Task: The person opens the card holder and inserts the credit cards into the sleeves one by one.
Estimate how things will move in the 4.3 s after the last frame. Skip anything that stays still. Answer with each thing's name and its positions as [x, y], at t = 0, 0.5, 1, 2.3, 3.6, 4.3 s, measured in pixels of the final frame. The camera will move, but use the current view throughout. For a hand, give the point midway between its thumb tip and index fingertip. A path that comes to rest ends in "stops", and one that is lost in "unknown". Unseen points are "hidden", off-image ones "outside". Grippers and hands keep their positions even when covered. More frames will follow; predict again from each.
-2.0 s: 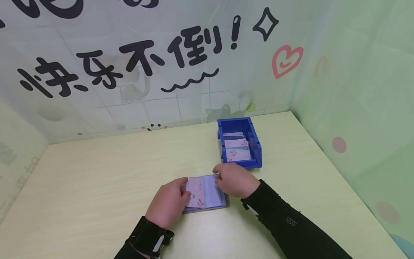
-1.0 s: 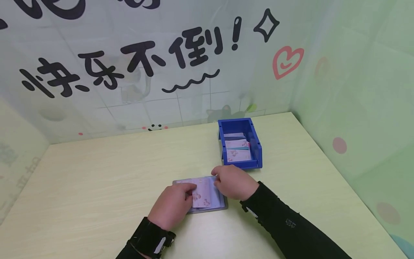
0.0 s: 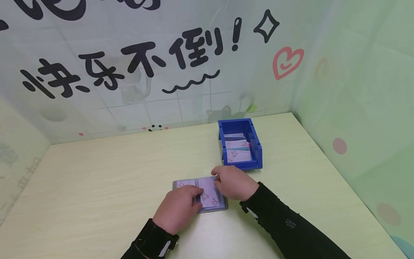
pink floral card: [209, 193] [210, 193] [210, 194] [203, 189] [191, 195] [191, 196]
left hand: [200, 196] [201, 197] [202, 199] [205, 192] [187, 183] [182, 189]
right hand: [210, 177] [210, 175] [210, 175] [205, 170] [204, 185] [204, 185]

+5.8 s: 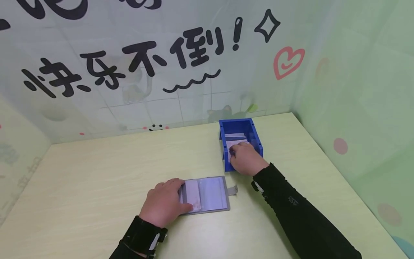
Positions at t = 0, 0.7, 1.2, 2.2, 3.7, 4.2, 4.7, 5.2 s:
pink floral card: [235, 155] [236, 154] [238, 156] [238, 158] [224, 156] [211, 173] [206, 187] [206, 190]
right hand: [227, 151] [229, 151] [229, 153] [230, 153] [223, 144] [209, 163] [204, 174] [205, 177]

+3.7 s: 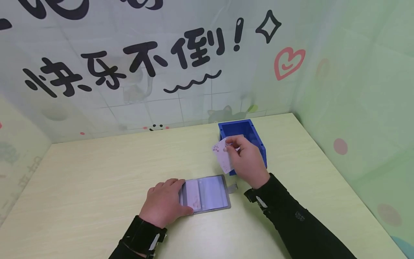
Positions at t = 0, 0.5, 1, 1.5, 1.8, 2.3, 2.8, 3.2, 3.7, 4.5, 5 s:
pink floral card: [224, 156] [211, 173] [206, 187] [206, 190] [204, 189] [201, 191] [198, 192] [194, 194] [192, 195] stops
right hand: [223, 144] [210, 163] [204, 175] [205, 178] [204, 178] [201, 182] [200, 183] [198, 185] [195, 188] [192, 192] [210, 187]

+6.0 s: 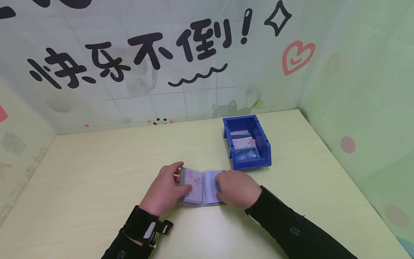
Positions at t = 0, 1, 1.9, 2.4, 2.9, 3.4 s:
left hand: [185, 173] [196, 174] [198, 184] [200, 186] stops
right hand: [216, 189] [209, 192] [216, 190] [207, 187] [202, 189] [203, 188]

